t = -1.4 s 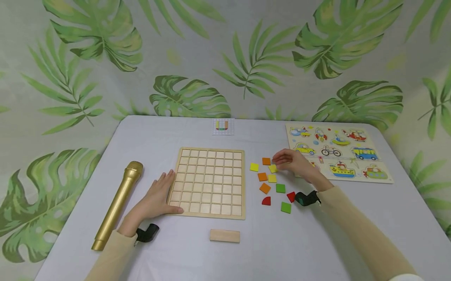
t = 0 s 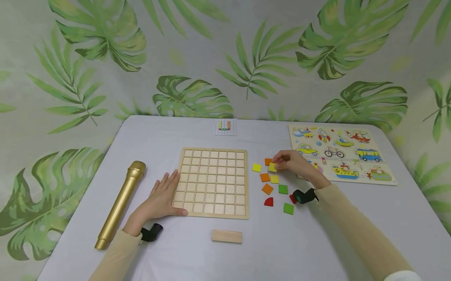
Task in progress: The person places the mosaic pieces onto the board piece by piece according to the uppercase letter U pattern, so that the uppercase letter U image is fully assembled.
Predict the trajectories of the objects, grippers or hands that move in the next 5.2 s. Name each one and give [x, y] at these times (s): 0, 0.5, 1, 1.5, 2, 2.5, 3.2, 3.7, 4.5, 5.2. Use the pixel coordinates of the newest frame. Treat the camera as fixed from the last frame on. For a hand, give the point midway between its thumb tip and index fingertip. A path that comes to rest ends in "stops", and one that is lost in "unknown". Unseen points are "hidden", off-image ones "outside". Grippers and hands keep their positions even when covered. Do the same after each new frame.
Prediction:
yellow square tile: [273, 167] [250, 162] [223, 160] [204, 159] [197, 159] stops
right hand: [276, 164] [253, 159] [228, 157] [209, 157] [201, 156] [200, 158] [216, 152] [244, 152] [261, 159] [260, 164]

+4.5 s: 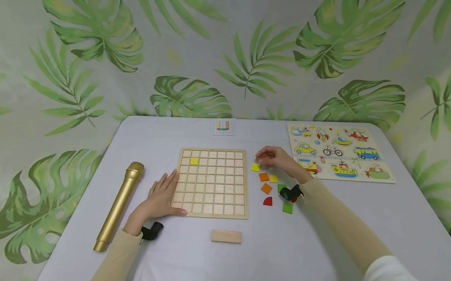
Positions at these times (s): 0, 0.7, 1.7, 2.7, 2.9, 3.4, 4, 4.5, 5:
yellow square tile: [256, 167] [256, 167] [255, 168] [226, 163] [218, 163] [203, 163] [193, 167] stops
right hand: [260, 159] [259, 164] [257, 166] [228, 160] [221, 160] [206, 161] [196, 164] stops

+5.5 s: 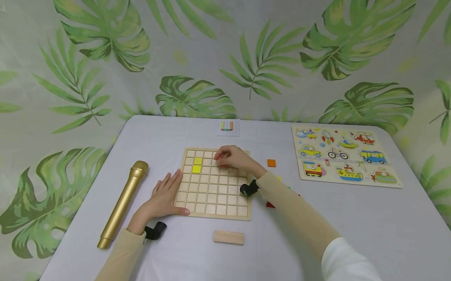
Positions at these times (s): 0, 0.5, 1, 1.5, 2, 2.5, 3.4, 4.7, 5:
yellow square tile: [279, 179] [279, 179] [279, 179] [279, 179] [279, 179] [277, 180] [273, 178] [218, 171] [205, 172]
right hand: [219, 161] [246, 161] [266, 164] [276, 169] [279, 175] [278, 179] [274, 175] [220, 168] [208, 169]

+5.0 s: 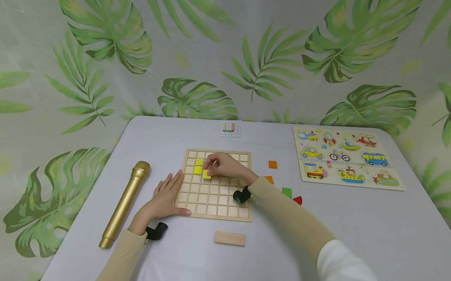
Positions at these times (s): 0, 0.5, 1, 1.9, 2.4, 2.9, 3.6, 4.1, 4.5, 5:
yellow square tile: [206, 174] [195, 177] stops
right hand: [209, 171] [199, 173] [199, 175] [212, 169] [241, 168] [261, 173] [270, 184] [273, 197] [273, 203] [273, 205]

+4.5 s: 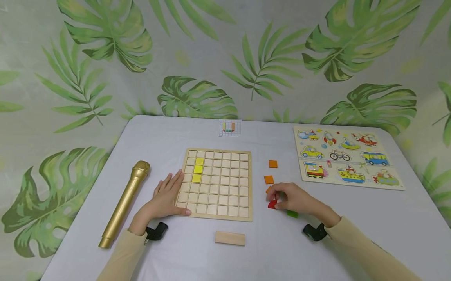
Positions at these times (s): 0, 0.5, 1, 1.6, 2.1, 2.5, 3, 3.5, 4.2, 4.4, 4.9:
red quarter-circle tile: [272, 205] [273, 204] [267, 193] [249, 180] [228, 176] [213, 177] [198, 182] [194, 186] stops
right hand: [273, 202] [273, 204] [268, 191] [249, 177] [230, 173] [217, 173] [202, 179] [197, 183] [200, 182] [207, 178] [242, 174]

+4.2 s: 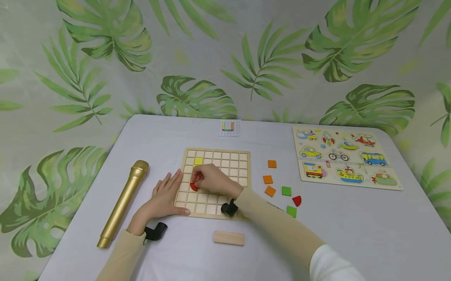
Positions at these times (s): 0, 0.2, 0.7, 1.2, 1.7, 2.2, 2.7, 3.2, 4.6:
green square tile: [287, 191] [287, 191] [287, 191] [287, 191] [287, 191] [287, 191] [286, 191] [284, 190] [225, 185]
right hand: [199, 182] [206, 178] [241, 174] [274, 174] [287, 181] [288, 186] [288, 189] [286, 188] [226, 182]

